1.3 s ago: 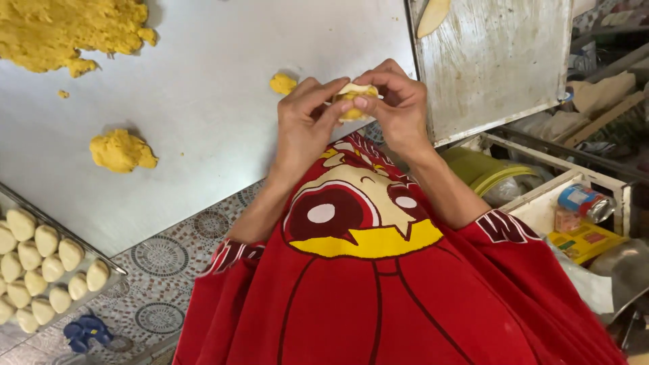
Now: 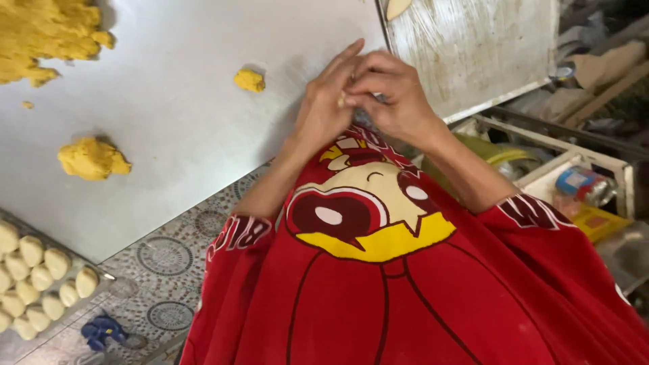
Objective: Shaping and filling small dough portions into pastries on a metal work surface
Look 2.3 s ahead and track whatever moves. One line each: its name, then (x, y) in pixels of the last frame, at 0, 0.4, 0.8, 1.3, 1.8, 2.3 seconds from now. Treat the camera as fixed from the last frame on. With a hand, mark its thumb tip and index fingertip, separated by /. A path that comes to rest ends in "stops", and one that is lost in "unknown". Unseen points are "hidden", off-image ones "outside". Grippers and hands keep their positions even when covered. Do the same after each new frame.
pale filled dough pastry: (345, 98) (325, 99) (308, 99) (323, 89) (345, 91) outside
small lump of yellow filling: (249, 80) (249, 80) (249, 80) (249, 80) (260, 78) (269, 115)
left hand: (356, 82)/(360, 72) (310, 149)/(244, 84) (300, 121)/(281, 103) (353, 149)/(342, 132) (266, 86)/(246, 62) (280, 115)/(264, 100)
right hand: (343, 97)/(346, 93) (270, 87)/(275, 33) (265, 77)/(270, 43) (314, 90)/(316, 68) (350, 101)/(353, 81) outside

